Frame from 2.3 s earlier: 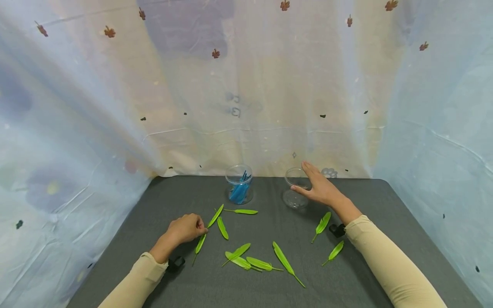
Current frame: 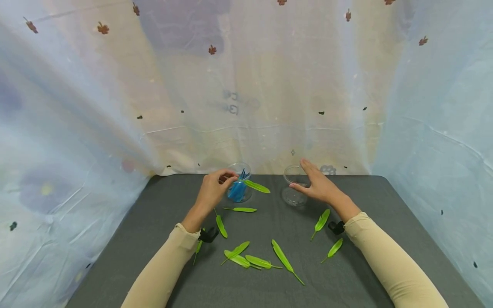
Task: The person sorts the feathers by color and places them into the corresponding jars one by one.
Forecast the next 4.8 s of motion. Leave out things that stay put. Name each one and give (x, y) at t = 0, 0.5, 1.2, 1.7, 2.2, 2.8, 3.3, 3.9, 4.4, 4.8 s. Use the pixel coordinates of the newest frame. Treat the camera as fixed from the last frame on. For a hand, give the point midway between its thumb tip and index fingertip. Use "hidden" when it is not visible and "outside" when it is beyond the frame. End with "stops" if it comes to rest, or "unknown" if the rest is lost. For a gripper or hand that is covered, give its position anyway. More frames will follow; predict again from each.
green feather: (257, 187) (263, 174) (283, 169) (292, 174) (297, 177) (295, 181) (299, 195) stops
left hand: (234, 178) (241, 166) (264, 164) (274, 169) (280, 172) (282, 174) (276, 181) (258, 196) (235, 206) (224, 209)

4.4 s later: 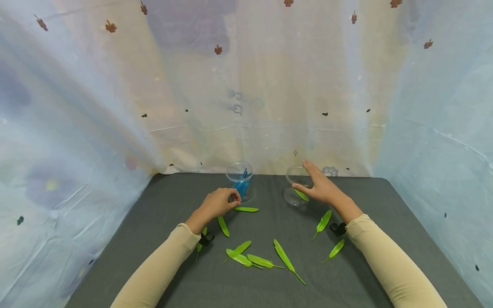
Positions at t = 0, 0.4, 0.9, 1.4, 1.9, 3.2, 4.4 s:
green feather: (246, 209) (246, 209) (246, 209) (247, 208) (248, 208) (262, 195) (273, 174)
left hand: (237, 205) (227, 208) (223, 209) (223, 211) (223, 211) (238, 190) (251, 167)

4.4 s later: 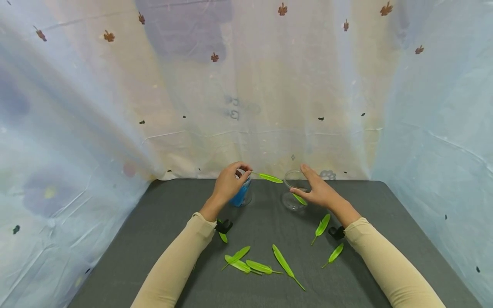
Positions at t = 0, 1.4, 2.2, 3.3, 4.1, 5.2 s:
green feather: (270, 178) (293, 177) (299, 183) (300, 199) stops
left hand: (248, 172) (274, 171) (282, 177) (272, 189) (242, 207) (212, 215)

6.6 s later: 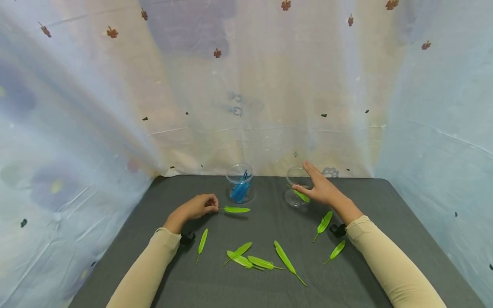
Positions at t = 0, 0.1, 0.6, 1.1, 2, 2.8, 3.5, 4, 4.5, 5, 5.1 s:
green feather: (236, 210) (239, 212) (242, 212) (244, 202) (253, 182) (267, 174) (279, 169) (290, 174) (297, 180) (300, 183) (300, 183)
left hand: (214, 210) (215, 210) (220, 201) (222, 190) (230, 173) (242, 163) (257, 160) (270, 166) (277, 170) (283, 173) (284, 174)

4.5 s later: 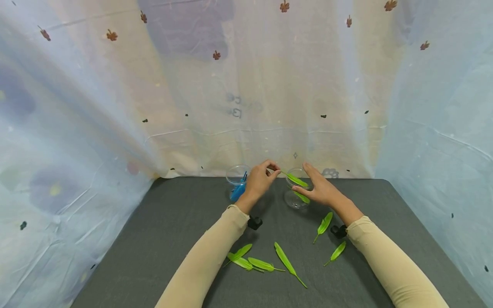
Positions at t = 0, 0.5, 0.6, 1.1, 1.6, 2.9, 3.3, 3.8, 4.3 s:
green feather: (297, 181) (300, 184) (300, 183) (301, 194) stops
left hand: (277, 171) (283, 175) (284, 175) (287, 176) (282, 179) (241, 200) (229, 213) (212, 234) (200, 252)

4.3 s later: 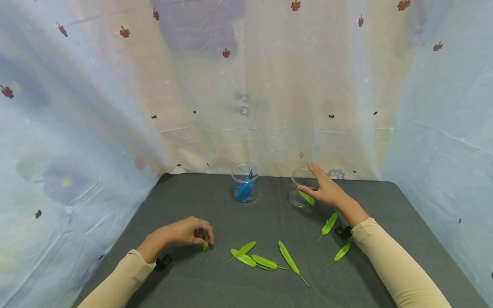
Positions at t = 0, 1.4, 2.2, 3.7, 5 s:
green feather: (206, 243) hidden hidden (258, 204) (280, 172)
left hand: (206, 248) (218, 246) (229, 224) (251, 189) (264, 166)

